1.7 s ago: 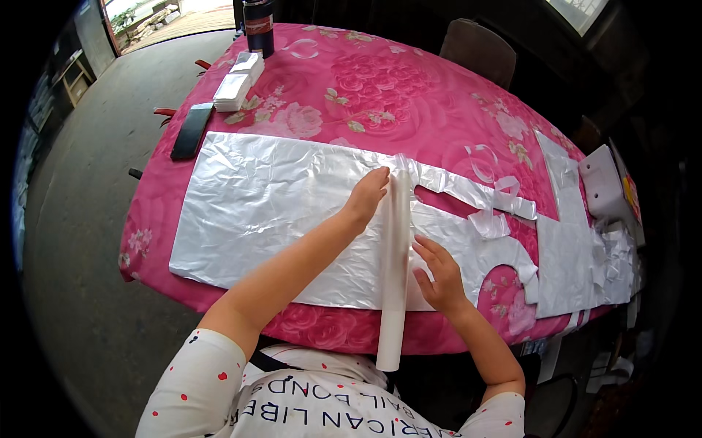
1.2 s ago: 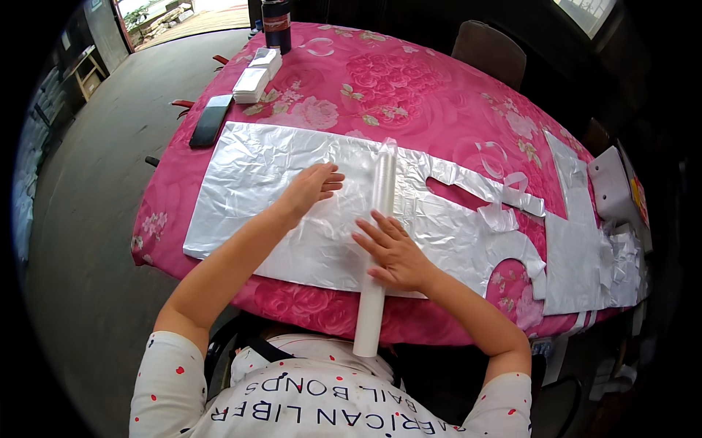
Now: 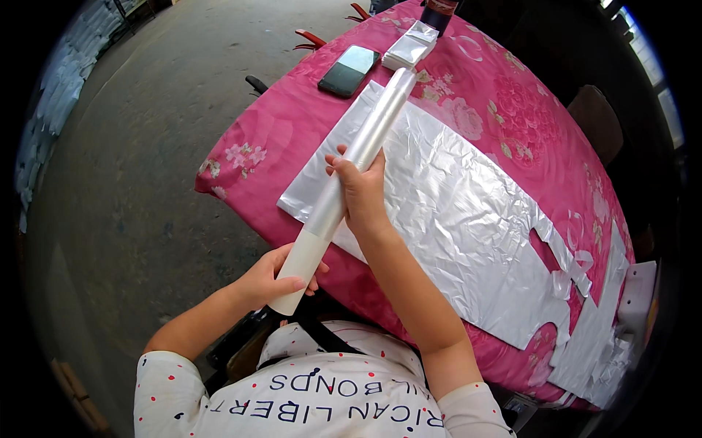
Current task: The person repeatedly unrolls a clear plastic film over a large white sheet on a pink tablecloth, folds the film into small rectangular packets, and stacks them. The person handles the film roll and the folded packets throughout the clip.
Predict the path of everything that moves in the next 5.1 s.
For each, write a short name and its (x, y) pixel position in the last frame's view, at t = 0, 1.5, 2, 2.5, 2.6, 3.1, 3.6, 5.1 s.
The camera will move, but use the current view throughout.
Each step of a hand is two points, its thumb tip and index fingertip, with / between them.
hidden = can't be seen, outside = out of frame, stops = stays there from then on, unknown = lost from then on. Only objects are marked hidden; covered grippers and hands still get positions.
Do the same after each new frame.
white plastic tube: (344, 186) (383, 291) (376, 298) (360, 322) (361, 333) (447, 248) (538, 275) (538, 275)
thin white plastic apron: (360, 155) (413, 269) (408, 277) (500, 262) (498, 264) (462, 241) (473, 245) (463, 264)
left hand: (306, 285)/(321, 247) (341, 317)/(342, 319) (340, 322)/(344, 314) (308, 342)/(317, 325) (304, 344)/(315, 326) (447, 290)/(474, 265) (407, 338)/(437, 294) (398, 321)/(415, 307)
right hand: (337, 157)/(358, 141) (488, 238)/(484, 231) (468, 233)/(464, 239) (554, 249)/(551, 251) (557, 249)/(554, 250) (516, 208)/(513, 209) (506, 220)/(517, 204) (469, 258)/(476, 235)

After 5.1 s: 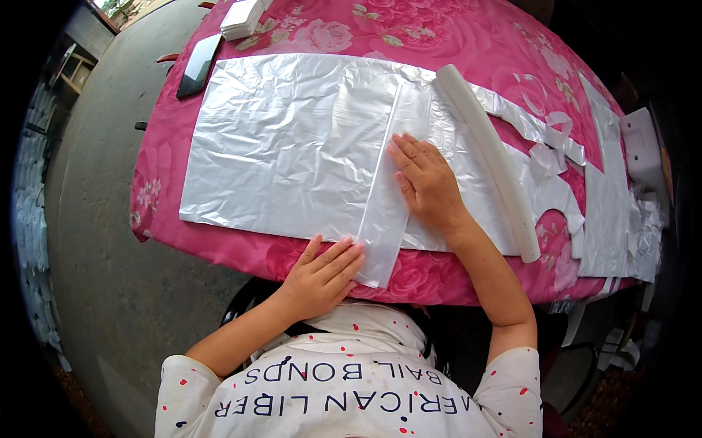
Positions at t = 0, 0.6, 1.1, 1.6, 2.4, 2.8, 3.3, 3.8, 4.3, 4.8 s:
white plastic tube: (499, 159) (499, 159) (499, 159) (499, 159) (445, 169) (452, 155) (397, 221) (395, 121) (396, 132) (396, 132)
thin white plastic apron: (392, 186) (377, 155) (379, 156) (379, 159) (385, 182) (391, 185) (393, 190) (391, 196) (393, 226) (397, 196)
left hand: (349, 279)/(358, 257) (340, 229)/(319, 181) (342, 262)/(347, 221) (345, 282)/(348, 227) (381, 292)/(386, 230) (377, 313)/(398, 260) (376, 292)/(405, 270) (372, 298)/(401, 282) (367, 286)/(396, 258) (377, 215)/(375, 176)
right hand: (399, 175)/(392, 146) (365, 199)/(343, 177) (365, 208)/(359, 199) (359, 206)/(355, 156) (449, 201)/(459, 155) (458, 171)/(456, 133) (413, 234)/(394, 207) (415, 141)/(395, 111) (409, 247)/(393, 231) (410, 205)/(409, 204)

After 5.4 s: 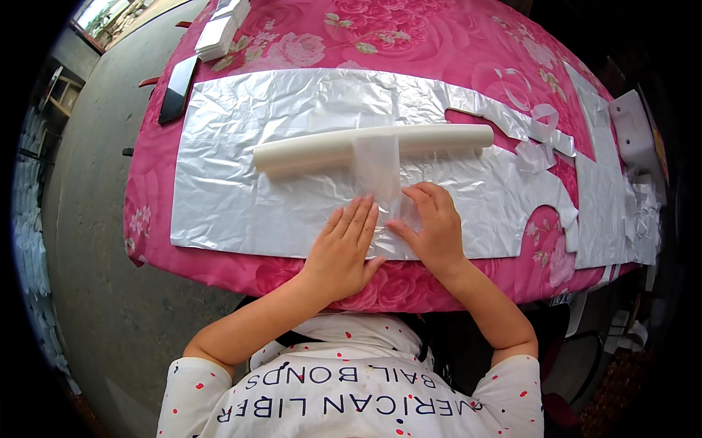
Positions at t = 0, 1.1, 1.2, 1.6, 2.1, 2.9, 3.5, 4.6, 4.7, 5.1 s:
thin white plastic apron: (380, 192) (369, 251) (368, 236) (369, 209) (373, 209) (377, 227) (385, 237) (342, 308) (322, 302) (298, 122)
left hand: (379, 258)/(373, 208) (353, 271)/(368, 252) (355, 258)/(362, 238) (356, 216)/(331, 178) (388, 240)/(379, 188) (389, 250)/(369, 182) unknown
right hand: (397, 219)/(404, 191) (389, 256)/(382, 245) (389, 243)/(387, 234) (383, 214)/(391, 225) (383, 212)/(387, 225) (389, 234)/(403, 229) (400, 237)/(406, 230) (387, 317)/(365, 298) (367, 304)/(350, 258) (340, 130)/(346, 122)

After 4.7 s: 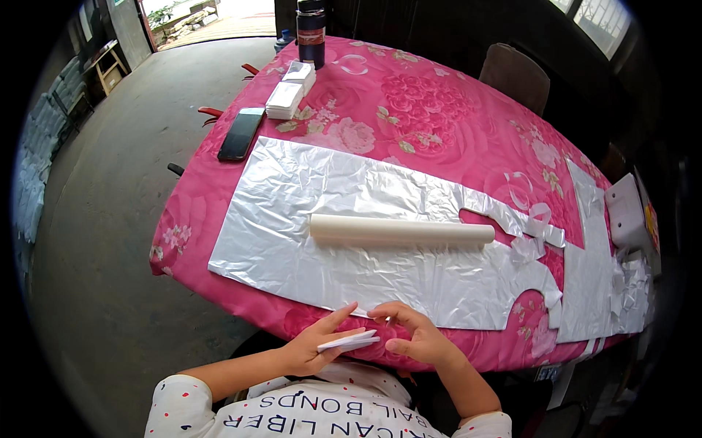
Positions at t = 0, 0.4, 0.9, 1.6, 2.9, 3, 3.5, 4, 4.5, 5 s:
white plastic tube: (403, 232) (403, 232) (403, 232) (411, 273) (432, 282) (432, 282) (429, 281) (431, 282) (438, 275) (432, 279)
thin white plastic apron: (351, 342) (363, 208) (390, 137) stops
thin white plastic apron: (371, 250) (371, 250) (371, 250) (371, 250) (442, 258) (438, 258) (439, 261) (447, 263) (446, 266) (362, 238)
left hand: (344, 351)/(363, 328) (328, 318)/(310, 264) (333, 322)/(330, 289) (410, 315)/(416, 269) (426, 323)/(441, 282) (427, 324)/(442, 282) (425, 324)/(441, 283) (428, 324)/(443, 283) (419, 298)/(420, 287) (273, 223)/(279, 216)
right hand: (383, 349)/(372, 314) (384, 217)/(390, 212) (392, 160)/(400, 151) (426, 308)/(428, 283) (513, 257)/(526, 242) (534, 257)/(545, 247) (521, 282)/(528, 267) (539, 289)/(546, 287) (399, 346)/(410, 311) (406, 359)/(430, 348)

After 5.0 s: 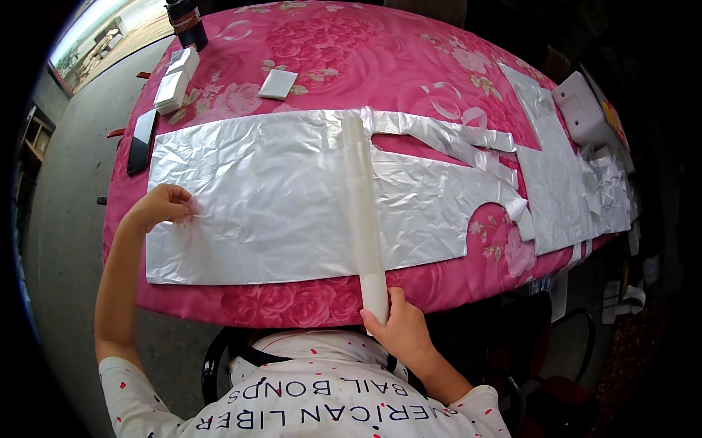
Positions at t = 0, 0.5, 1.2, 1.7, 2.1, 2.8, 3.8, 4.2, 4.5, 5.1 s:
white plastic tube: (364, 219) (368, 226) (364, 224) (364, 224) (364, 224) (364, 224) (337, 227) (222, 229) (204, 236) (171, 241)
thin white plastic apron: (285, 197) (274, 198) (286, 193) (285, 194) (273, 192) (267, 191) (283, 198) (199, 200) (195, 203) (159, 204)
left hand: (188, 213)/(193, 205) (348, 232)/(349, 197) (352, 233)/(349, 198) (353, 234)/(349, 197) (350, 233)/(343, 198) (355, 231)/(353, 194) (270, 137)/(269, 131) (158, 238)/(163, 224) (155, 288)/(148, 267) (197, 340)/(188, 297)
right hand: (361, 314)/(387, 295) (367, 320)/(388, 301) (374, 133)/(367, 126) (514, 131)/(510, 122) (368, 77)/(352, 51) (187, 282)/(163, 230) (320, 242)/(310, 207) (237, 260)/(228, 238) (195, 255)/(184, 232) (151, 231)/(169, 193)

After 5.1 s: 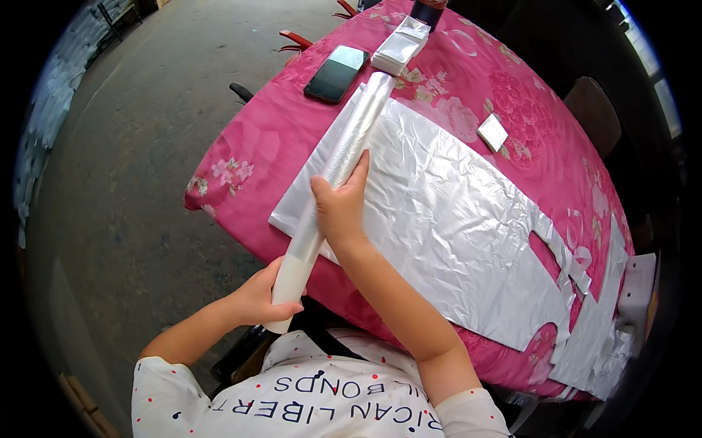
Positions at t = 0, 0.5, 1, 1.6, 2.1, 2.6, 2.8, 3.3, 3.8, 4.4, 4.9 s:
white plastic tube: (327, 199) (432, 230) (438, 260) (387, 299) (362, 307) (379, 323) (417, 301) (451, 261) (506, 253) (460, 283) (483, 268)
thin white plastic apron: (346, 159) (465, 195) (474, 233) (425, 283) (421, 283) (491, 263) (460, 251) (472, 245) (465, 247) (457, 249) (446, 265)
left hand: (299, 314)/(304, 261) (369, 355)/(383, 323) (399, 304)/(394, 298) (353, 338)/(347, 333) (328, 339)/(329, 329) (332, 345)/(337, 321) (386, 308)/(396, 278) (395, 341)/(432, 304) unknown
right hand: (315, 177)/(348, 150) (447, 221)/(427, 172) (423, 267)/(427, 241) (500, 246)/(492, 238) (491, 244)/(488, 247) (546, 235)/(544, 235) (516, 216)/(513, 216) (512, 204)/(513, 200) (503, 278)/(518, 254) (471, 302)/(475, 280) (492, 293)/(502, 270)

